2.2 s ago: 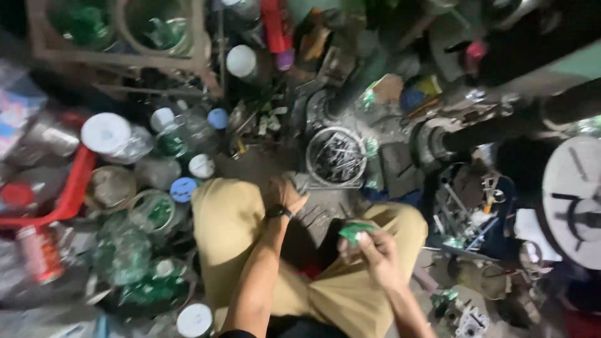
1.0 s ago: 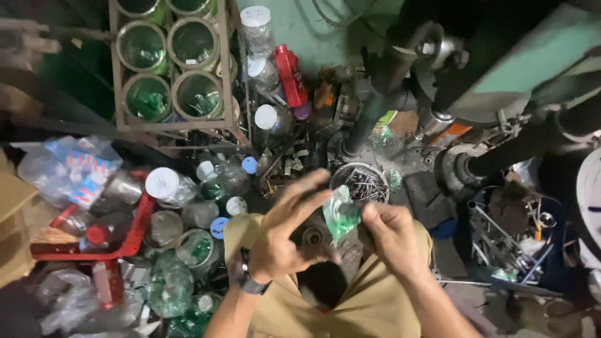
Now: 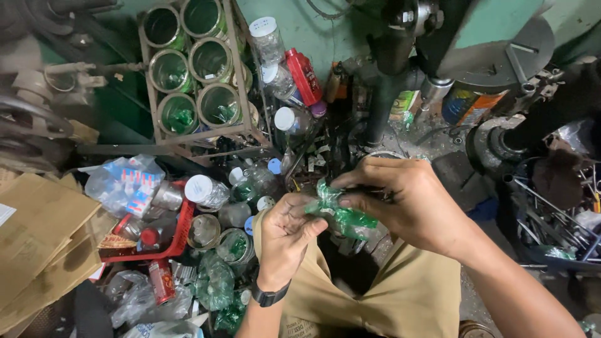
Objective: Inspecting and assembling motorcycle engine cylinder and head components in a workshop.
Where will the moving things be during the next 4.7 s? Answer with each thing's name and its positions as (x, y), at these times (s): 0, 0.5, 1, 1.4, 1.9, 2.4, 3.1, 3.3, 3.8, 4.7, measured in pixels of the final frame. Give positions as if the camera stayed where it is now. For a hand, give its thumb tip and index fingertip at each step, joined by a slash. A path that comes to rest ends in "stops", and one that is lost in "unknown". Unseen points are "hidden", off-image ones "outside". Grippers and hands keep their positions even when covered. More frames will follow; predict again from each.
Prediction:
small green plastic bag: (340, 214) (327, 213) (322, 192) (333, 196) (360, 196) (392, 196) (296, 209) (352, 199) (391, 260) (391, 260)
left hand: (323, 224)/(315, 203) (297, 205)/(300, 203) (323, 166)/(324, 161) (338, 186)/(338, 180) (346, 164)/(347, 168) (363, 187)/(367, 198) (333, 206)/(341, 209) (363, 187)/(359, 189) (380, 227)/(372, 220) (362, 170)/(350, 162)
right hand: (346, 203)/(339, 184) (343, 216)/(343, 198) (323, 213)/(315, 197) (398, 197)/(400, 186) unknown

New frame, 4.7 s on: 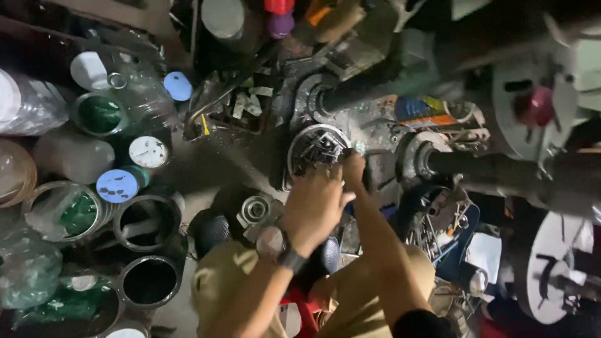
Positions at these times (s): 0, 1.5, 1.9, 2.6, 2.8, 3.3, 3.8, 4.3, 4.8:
T-handle chuck key: hidden (561, 268) (555, 252) (520, 223) (486, 201) (484, 190) (355, 191) hidden hidden
left hand: (353, 194)/(336, 168) (535, 279)/(566, 271) (514, 250)/(552, 242) (514, 243)/(507, 240) (480, 207)/(474, 216) (478, 195)/(475, 199) (360, 186)/(345, 195) (355, 179)/(344, 182) (372, 172)/(370, 155)
right hand: (340, 154)/(343, 153) (574, 277)/(560, 259) (576, 265)/(569, 253) outside (543, 210)/(555, 165) (485, 206)/(498, 186) (328, 194)/(339, 201) (364, 167)/(358, 168) (344, 183)/(347, 181)

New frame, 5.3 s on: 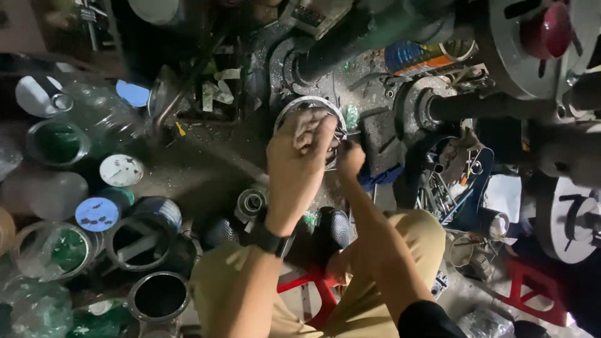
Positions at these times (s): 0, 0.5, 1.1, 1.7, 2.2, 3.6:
T-handle chuck key: hidden hidden hidden hidden (436, 241) (529, 180)
slim steel reamer bit: hidden hidden (366, 117) (368, 169) (450, 214) hidden
left hand: (334, 120)/(330, 119) (268, 136)/(278, 127) (279, 129)/(288, 122) (311, 143)/(311, 151) (447, 258)/(443, 235) (530, 181)/(542, 157)
right hand: (340, 142)/(343, 140) (329, 132)/(333, 131) (359, 133)/(364, 134) (384, 179)/(376, 180) (444, 254)/(428, 253) outside

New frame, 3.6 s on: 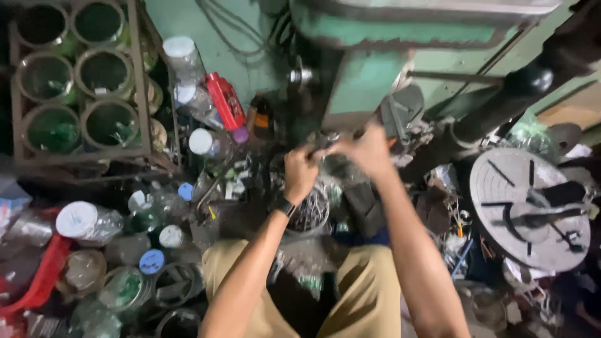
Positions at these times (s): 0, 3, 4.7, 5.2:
right hand: (337, 138)/(349, 114) (312, 130)/(318, 111) (316, 139)/(330, 117) (312, 142)/(321, 127)

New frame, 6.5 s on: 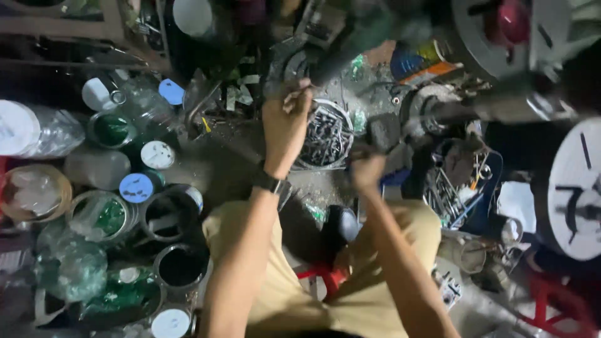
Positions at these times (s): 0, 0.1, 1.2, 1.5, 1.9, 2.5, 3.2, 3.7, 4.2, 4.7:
T-handle chuck key: (299, 92) (314, 93) (494, 102) (484, 76) (506, 69) hidden hidden hidden hidden hidden
left hand: (310, 96)/(309, 86) (302, 97)/(305, 85) (471, 76)/(471, 28) (477, 69)/(470, 33) (400, 6)/(403, 12) (350, 24)/(359, 6) (372, 31)/(380, 37) (367, 29)/(376, 37) (429, 45)/(428, 10) (321, 158)/(302, 144)
right hand: (358, 160)/(357, 148) (323, 151)/(323, 143) (495, 110)/(471, 114) (504, 76)/(472, 88) (543, 46)/(510, 38) outside outside outside (552, 75)/(531, 83) (350, 180)/(347, 174)

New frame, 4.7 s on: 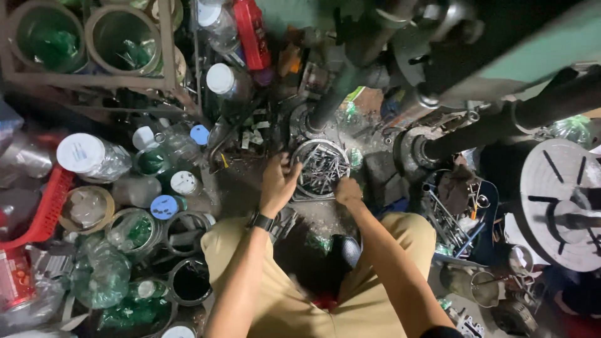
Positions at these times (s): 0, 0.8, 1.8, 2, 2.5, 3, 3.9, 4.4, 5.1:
finned aluminium cylinder head: (285, 222) (285, 222) (281, 214) (303, 185) (392, 322) (360, 262) (292, 209) (295, 221) (308, 216)
left hand: (298, 162)/(285, 154) (295, 167)/(289, 167) (298, 200)/(275, 188) (289, 188)/(261, 164) (336, 305)/(321, 246) (339, 241)/(335, 221) (253, 214)/(271, 195) (257, 219)/(273, 203) (294, 211)/(293, 208)
right hand: (338, 198)/(336, 194) (351, 216)/(350, 202) (334, 222)/(332, 215) (339, 219)/(341, 202) (359, 331)/(398, 247) (381, 261)/(367, 244) (363, 77)/(361, 23) outside (349, 186)/(352, 181)

